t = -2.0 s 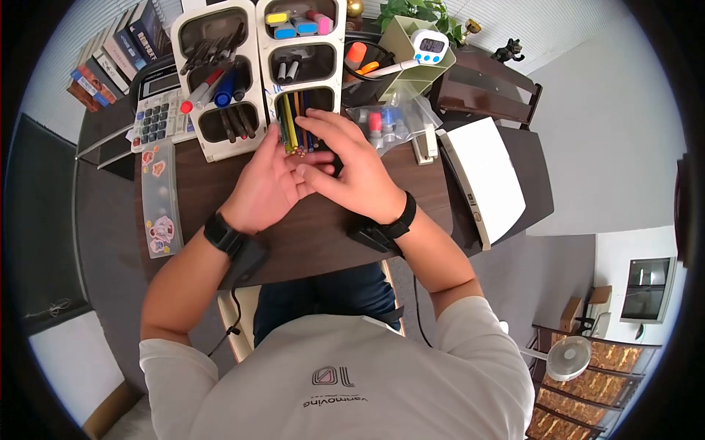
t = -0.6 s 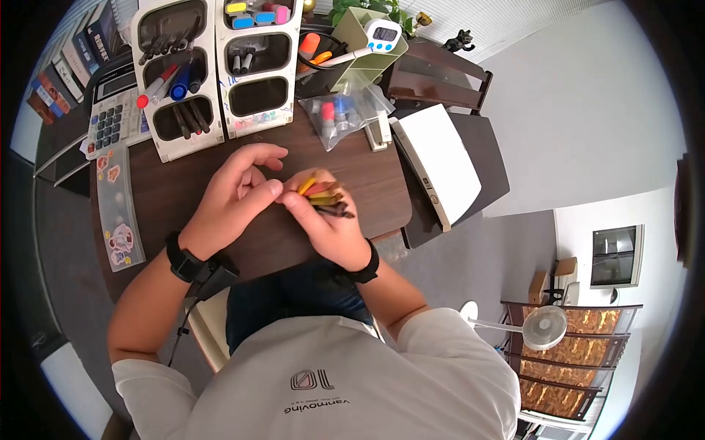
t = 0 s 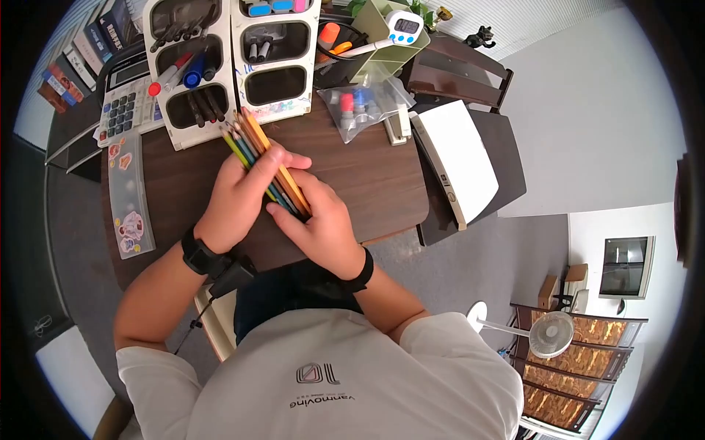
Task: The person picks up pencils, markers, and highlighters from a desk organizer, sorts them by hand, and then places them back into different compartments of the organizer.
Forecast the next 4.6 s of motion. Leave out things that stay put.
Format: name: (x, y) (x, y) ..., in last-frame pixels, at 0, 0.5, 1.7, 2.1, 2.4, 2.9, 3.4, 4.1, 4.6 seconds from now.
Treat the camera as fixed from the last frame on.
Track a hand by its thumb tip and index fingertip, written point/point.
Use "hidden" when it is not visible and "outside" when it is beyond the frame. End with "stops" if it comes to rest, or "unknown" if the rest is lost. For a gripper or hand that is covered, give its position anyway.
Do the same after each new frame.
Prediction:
bunch of colored pencils: (268, 165) (269, 169) (264, 175) (254, 170) (257, 179) (259, 173) stops
orange pencil: (278, 162) (283, 165) (258, 107) (265, 104) stops
pink pencil: hidden hidden (268, 163) (255, 155) (267, 149) (327, 97) (269, 103) stops
golden yellow pencil: hidden hidden (277, 179) (267, 173) (259, 168) (260, 164) (261, 164) (257, 149) (338, 111)
brown pencil: hidden hidden hidden hidden (267, 188) (266, 183) (266, 183) (261, 169) (265, 172)
lime green pencil: (245, 162) (258, 183) (250, 186) (252, 187) (248, 192) (251, 187) stops
left hand: (279, 152)/(291, 160) (264, 138)/(285, 141) (258, 146)/(272, 141) (249, 145)/(266, 137) (238, 144)/(259, 130) (249, 142)/(270, 127) (246, 141)/(266, 127) (248, 132)/(270, 119) (246, 133)/(272, 122)
right hand: (276, 210)/(284, 172) (284, 199)/(288, 172) (273, 126)/(264, 102) (297, 176)/(312, 167) (313, 152)/(315, 144) (337, 105)/(333, 93) (290, 135)/(282, 111) (292, 179)/(309, 170) (348, 111)/(348, 105)

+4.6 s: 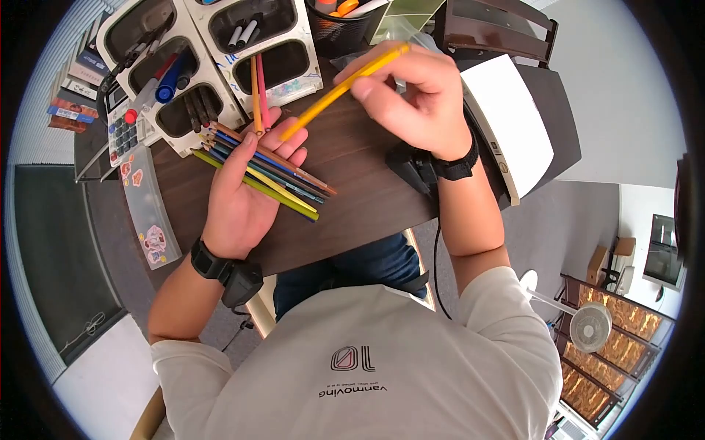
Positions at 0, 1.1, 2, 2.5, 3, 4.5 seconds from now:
bunch of colored pencils: (264, 172) (263, 171) (243, 235) (262, 196) (259, 194) (249, 195)
golden yellow pencil: (344, 89) (270, 88) stops
brown pencil: (281, 163) (269, 149) (272, 102) (282, 87) (280, 84) hidden
lime green pencil: (260, 186) (259, 183) (238, 243) (269, 185) (266, 177) (286, 85)
blue pencil: hidden hidden (250, 228) (265, 189) hidden (246, 178)
pale yellow pencil: (275, 187) (277, 186) (264, 198) (258, 205) (247, 191) (247, 198)
left hand: (243, 132)/(276, 110) (247, 130)/(281, 111) (205, 203)/(227, 186) (240, 186)/(260, 147) (251, 177)/(251, 145) (224, 179)/(238, 143)
right hand: (355, 89)/(352, 81) (299, 181)/(312, 158) (348, 109)/(355, 88) (307, 112)/(295, 95) (321, 234)/(310, 225) (305, 225)/(293, 214)

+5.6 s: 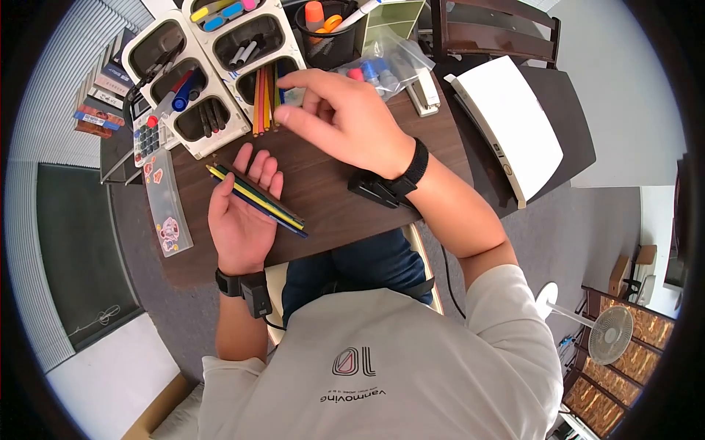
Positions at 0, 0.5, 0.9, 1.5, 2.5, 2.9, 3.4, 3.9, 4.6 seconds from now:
bunch of colored pencils: (257, 199) (255, 199) (255, 200) (250, 200) (249, 204) (248, 205) (259, 211) (258, 211) (272, 96)
dark brown pencil: (264, 194) (262, 166) (291, 81) (290, 99) hidden hidden hidden hidden hidden
dark green pencil: (260, 198) (258, 196) (258, 197) (247, 191) (285, 92) (281, 96) hidden hidden hidden
pale yellow pencil: (256, 199) (253, 199) (253, 199) (250, 198) (251, 201) (252, 202) (281, 107) (273, 92) (273, 92)
navy blue pencil: (264, 212) (262, 213) (263, 212) (261, 213) (257, 213) (256, 213) (261, 213) (260, 211) (288, 157)
right hand: (288, 112)/(292, 93) (293, 187)/(291, 178) (310, 75)/(305, 84) (285, 214)/(273, 210) (289, 104)/(295, 93) (286, 196)/(265, 187) (340, 92)/(307, 110) (292, 112)/(273, 100) (345, 117)/(300, 149)

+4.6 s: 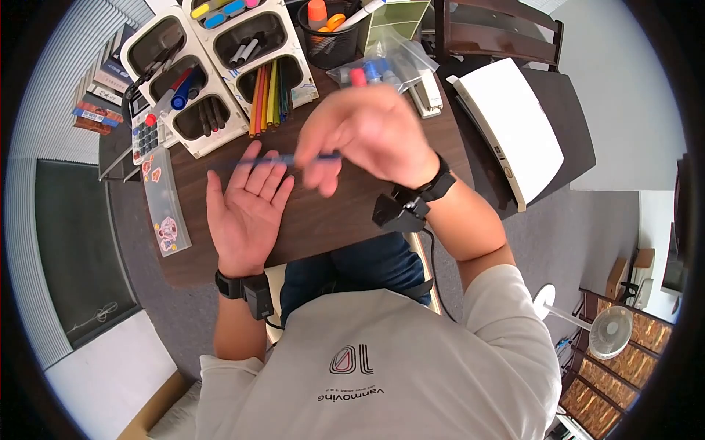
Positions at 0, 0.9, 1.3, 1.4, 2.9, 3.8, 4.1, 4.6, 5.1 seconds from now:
bunch of colored pencils: (270, 97) (270, 97) (269, 96) (265, 99) (288, 137) (277, 128) (261, 137) (246, 139) (241, 135)
pink pencil: (260, 100) hidden hidden hidden hidden hidden (255, 142) (230, 150) (226, 145)
golden yellow pencil: hidden hidden hidden hidden hidden (301, 123) (263, 135) (262, 133) (227, 136)
navy blue pencil: (289, 159) (293, 90) hidden hidden hidden hidden hidden hidden hidden
left hand: (212, 169)/(258, 143) (209, 145)/(259, 119) (226, 123)/(270, 107) (241, 102)/(276, 92) (240, 215)/(237, 225) (247, 214)/(231, 195) (302, 147)/(308, 117) (249, 123)/(271, 118) (244, 120)/(264, 105)
right hand: (349, 121)/(301, 152) (315, 72)/(300, 72) (291, 103)/(284, 93) (287, 108)/(282, 93) (268, 167)/(273, 135) (268, 162)/(274, 139) (281, 170)/(268, 145) (281, 147)/(268, 118) (279, 113)/(279, 115)

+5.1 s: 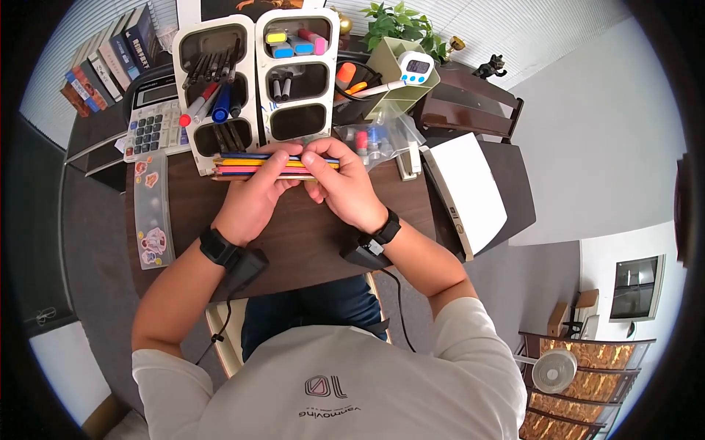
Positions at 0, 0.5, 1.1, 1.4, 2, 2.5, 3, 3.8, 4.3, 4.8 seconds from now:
bunch of colored pencils: (275, 166) (333, 148) (335, 161) (336, 167) (273, 131) (218, 124) (274, 132) (224, 121) (225, 117) (269, 132)
orange pencil: hidden hidden (356, 159) (357, 166) (301, 125) (247, 109) (308, 129) (365, 129) (294, 140) (298, 138)
pink pencil: (248, 170) (330, 153) (314, 159) (318, 165) (257, 138) (197, 147) (255, 140) (212, 134) (211, 132) (259, 146)
golden yellow pencil: (253, 163) (332, 145) (325, 151) (332, 156) (249, 109) hidden hidden hidden hidden (250, 114)
brown pencil: hidden (330, 160) (333, 149) (337, 154) (269, 141) (204, 133) (263, 136) (219, 124) stops
lime green pencil: hidden hidden (348, 163) (349, 165) (290, 122) (238, 107) (296, 124) (255, 106) (252, 105) (365, 134)
blue pencil: hidden hidden (341, 150) (344, 155) (276, 137) (211, 123) (272, 127) (228, 117) (229, 118) (276, 129)
dark green pencil: hidden hidden (358, 166) (360, 171) (372, 143) (288, 147) stops
pale yellow pencil: hidden hidden (348, 156) (324, 147) (269, 127) (218, 112) (282, 122) (235, 111) (236, 112) (286, 127)
left hand: (275, 153)/(294, 145) (288, 163)/(289, 134) (316, 204)/(315, 212) (319, 202)/(324, 204) (286, 165)/(291, 169) (250, 153)/(263, 153) (283, 164)/(289, 167) (261, 152)/(269, 158) (256, 148)/(267, 155) (288, 167)/(293, 172)
right hand: (310, 156)/(305, 157) (358, 134)/(362, 133) (321, 166)/(312, 146) (328, 169)/(314, 161) (401, 129)/(393, 127) (285, 157)/(289, 134) (316, 161)/(311, 134) (363, 133)/(363, 120) (306, 154)/(295, 133) (357, 137)/(354, 128)

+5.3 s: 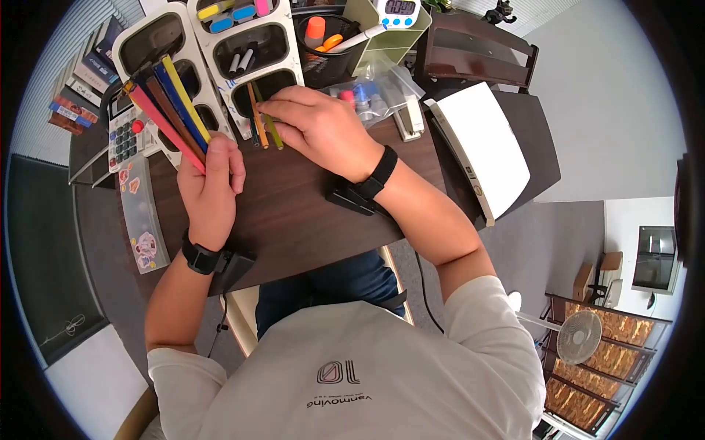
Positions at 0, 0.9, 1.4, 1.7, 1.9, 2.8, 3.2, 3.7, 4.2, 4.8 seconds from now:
bunch of colored pencils: (174, 114) (200, 113) (178, 116) (197, 114) (253, 127) (165, 121) (168, 126) (257, 136) (209, 132) (163, 131)
pink pencil: (166, 129) (198, 126) (175, 128) (190, 128) (246, 148) (161, 139) (166, 141) (253, 157) (207, 143) (156, 142)
golden yellow pencil: (191, 97) (175, 89) (208, 100) (229, 108) (240, 111) hidden hidden (249, 132) hidden hidden
brown pencil: (174, 119) (208, 116) (183, 119) (179, 121) (176, 122) (164, 128) (170, 132) hidden hidden (162, 133)
blue pencil: (182, 108) (215, 107) (192, 109) (211, 109) (266, 120) (178, 110) (181, 110) (274, 107) (357, 84) (277, 124)
dark brown pencil: hidden hidden hidden hidden hidden (285, 123) (271, 126) hidden hidden hidden
pale yellow pencil: (187, 101) (356, 84) (263, 115) stops
navy blue pencil: hidden hidden hidden hidden hidden hidden hidden hidden (231, 118) (179, 113)
left hand: (216, 135)/(230, 144) (243, 146)/(256, 155) (221, 139)/(236, 149) (234, 146)/(247, 152) (269, 164)/(274, 167) (208, 139)/(228, 145) (209, 139)/(229, 146) (268, 165)/(272, 168) (243, 152)/(257, 158) (203, 140)/(227, 147)
right hand: (279, 127)/(264, 110) (342, 85)/(335, 72) (274, 128)/(261, 106) (282, 128)/(268, 105) (269, 161)/(266, 141) (290, 121)/(276, 103) (283, 123)/(266, 97) (276, 160)/(266, 128) (356, 73)/(350, 75) (290, 122)/(273, 100)

